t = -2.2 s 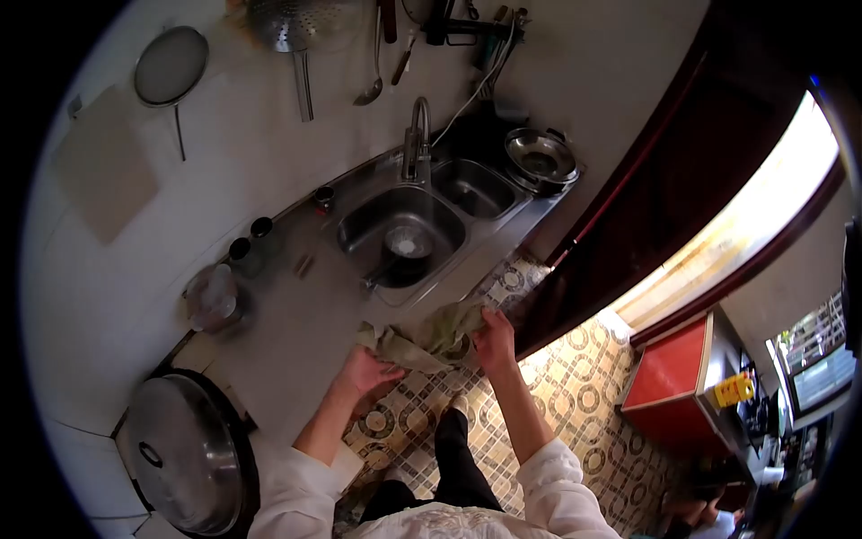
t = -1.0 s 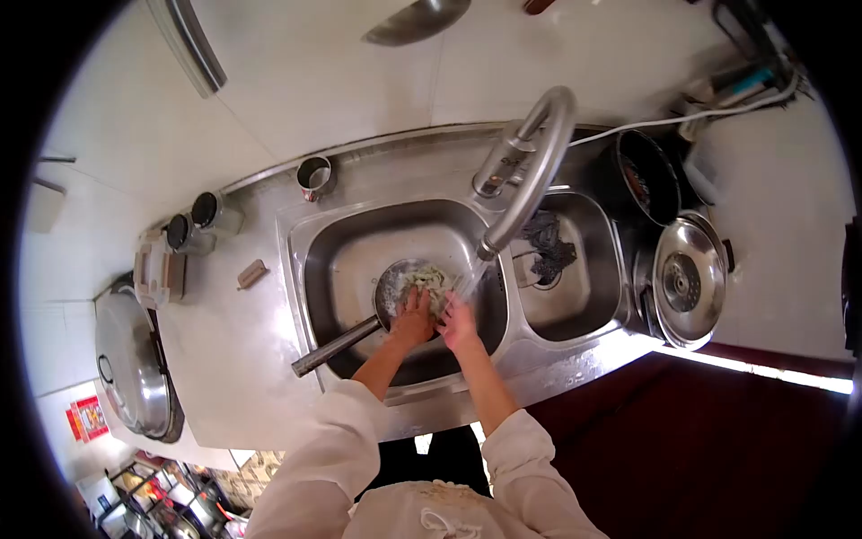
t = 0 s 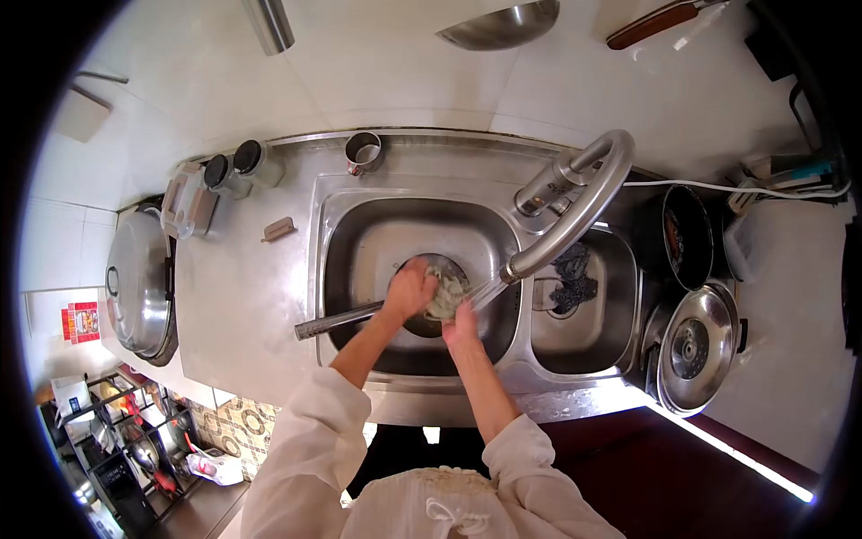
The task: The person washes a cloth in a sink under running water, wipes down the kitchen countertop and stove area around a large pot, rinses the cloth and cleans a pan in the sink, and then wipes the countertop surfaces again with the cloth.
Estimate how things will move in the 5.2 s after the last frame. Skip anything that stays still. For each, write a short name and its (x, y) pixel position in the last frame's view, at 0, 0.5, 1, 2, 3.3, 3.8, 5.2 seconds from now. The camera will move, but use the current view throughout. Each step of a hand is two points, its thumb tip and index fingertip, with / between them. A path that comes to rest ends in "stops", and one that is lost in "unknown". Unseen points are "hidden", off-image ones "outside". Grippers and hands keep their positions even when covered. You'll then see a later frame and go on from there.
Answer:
left hand: (428, 277)/(427, 271) (435, 322)/(440, 293) (467, 328)/(460, 303) (425, 295)/(429, 284) (430, 302)/(429, 300) (469, 337)/(461, 322) (424, 301)/(424, 286)
right hand: (463, 289)/(454, 280) (460, 298)/(448, 302) (453, 295)/(435, 288) (461, 300)/(449, 311) (457, 304)/(448, 320) (454, 294)/(440, 292) (441, 306)/(452, 285)

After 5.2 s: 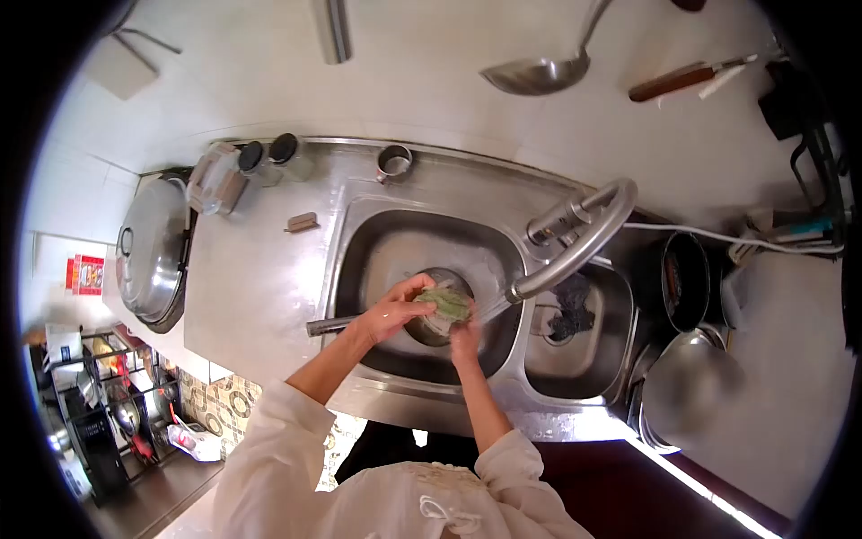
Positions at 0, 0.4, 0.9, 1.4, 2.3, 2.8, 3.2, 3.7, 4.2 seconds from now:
green and beige cloth: (443, 305) (446, 311) (452, 338) (448, 330) (435, 341) (441, 348) (437, 340) (406, 316) hidden
left hand: (433, 309)/(435, 296) (438, 314)/(430, 309) (426, 305)/(438, 300) (458, 317)/(470, 307) (470, 264)/(486, 255) (561, 256)/(593, 248) (524, 258)/(546, 236) (414, 276)/(455, 275) (460, 301)/(466, 293)
right hand: (446, 317)/(458, 300) (476, 317)/(454, 311) (459, 327)/(438, 319) (424, 331)/(426, 335) (421, 338)/(418, 338) (429, 347)/(427, 346) (427, 342)/(422, 337) (424, 337)/(393, 317) (434, 311)/(434, 309)

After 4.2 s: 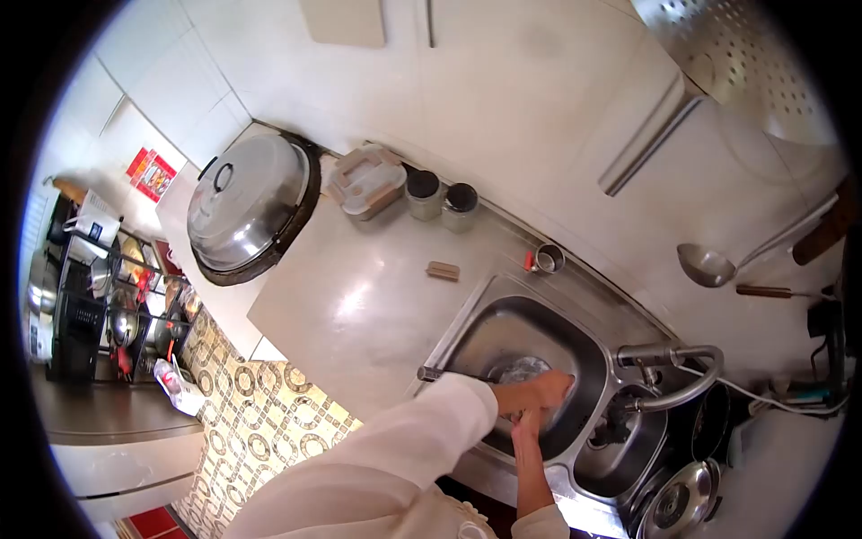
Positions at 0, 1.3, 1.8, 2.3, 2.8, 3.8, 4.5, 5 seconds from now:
green and beige cloth: hidden hidden hidden (452, 471) (182, 402) (98, 311) (126, 243) (139, 189)
left hand: (560, 394)/(565, 389) (563, 407)/(575, 398) (562, 422)/(568, 400) (437, 489)/(460, 457) (189, 407)/(197, 396) (89, 303)/(93, 296) (115, 222)/(121, 220) (133, 185)/(140, 180)
right hand: (529, 394)/(527, 392) (542, 396)/(538, 390) (541, 415)/(552, 410) (487, 467)/(482, 442) (158, 382)/(159, 372) (106, 313)/(110, 306) (146, 231)/(148, 230) (160, 253)/(164, 257)

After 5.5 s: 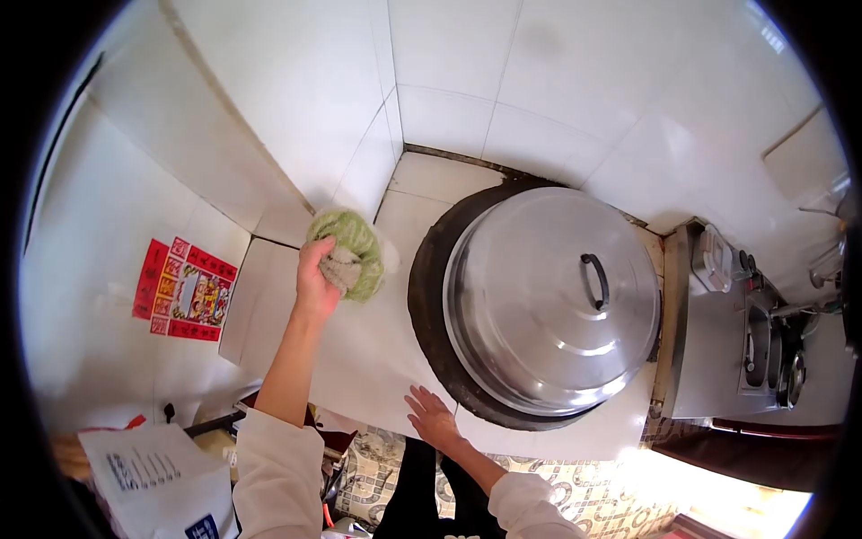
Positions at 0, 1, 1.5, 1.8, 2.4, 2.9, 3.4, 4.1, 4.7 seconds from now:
green and beige cloth: (346, 253) (445, 173) (445, 172) (440, 174) (408, 188) (390, 238) (367, 389) (410, 211) (431, 189)
left hand: (329, 238)/(342, 224) (483, 185)/(491, 179) (482, 181)/(495, 181) (473, 187)/(486, 185) (426, 174)/(413, 163) (402, 224)/(386, 217) (367, 382)/(355, 368) (434, 177)/(433, 164) (460, 194)/(479, 190)
right hand: (410, 416)/(407, 397) (409, 402)/(402, 378) stops

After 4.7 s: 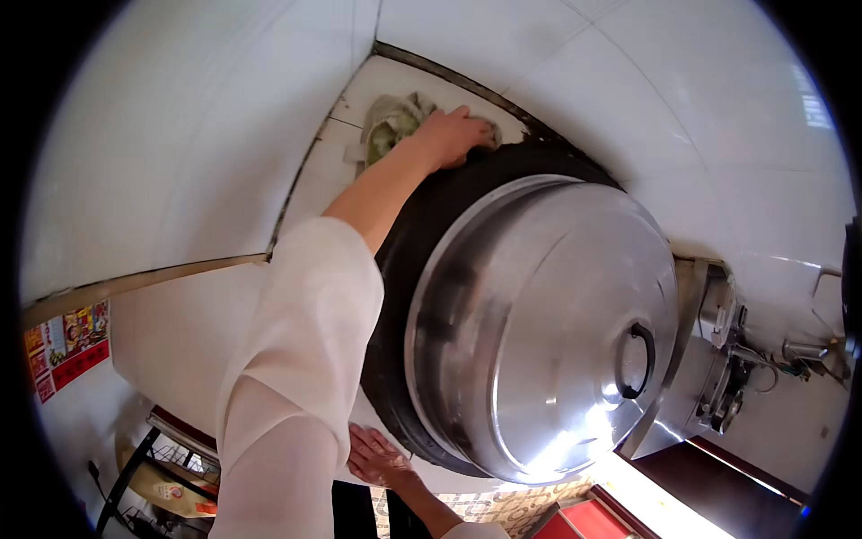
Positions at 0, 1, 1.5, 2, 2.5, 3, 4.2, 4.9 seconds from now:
green and beige cloth: (407, 127) (303, 460) (252, 398) (245, 351) (253, 354) (259, 358) (240, 413) (126, 230)
left hand: (456, 146)/(488, 146) (336, 444)/(340, 426) (263, 374)/(252, 350) (260, 318)/(262, 286) (258, 306)/(246, 270) (253, 299)/(250, 276) (227, 363)/(231, 360) (145, 231)/(131, 213)
right hand: (348, 460)/(336, 435) (364, 452)/(362, 440) (358, 448)/(352, 433) stops

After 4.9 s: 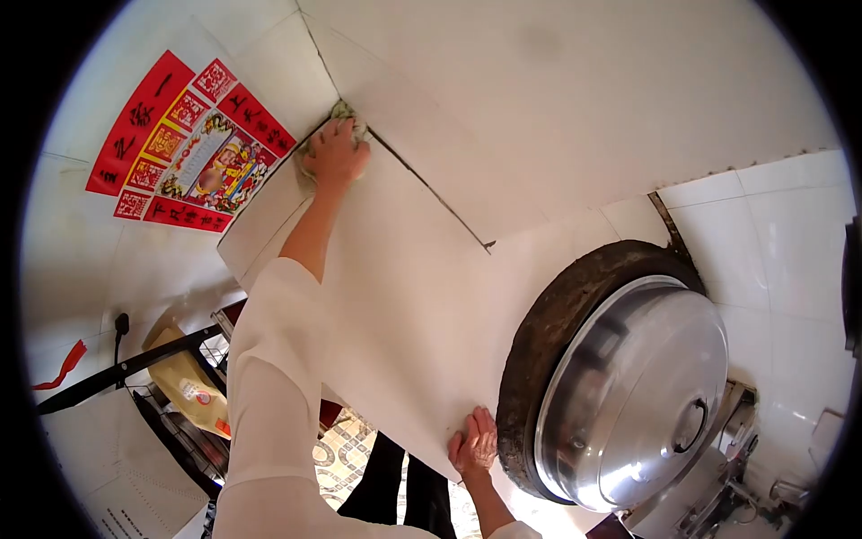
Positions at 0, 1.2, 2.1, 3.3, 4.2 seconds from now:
green and beige cloth: (337, 135) (499, 345) (314, 248) (410, 408) (341, 177)
left hand: (359, 149)/(348, 124) (507, 343)/(513, 326) (302, 240)/(307, 219) (402, 405)/(421, 380) (375, 166)/(367, 139)

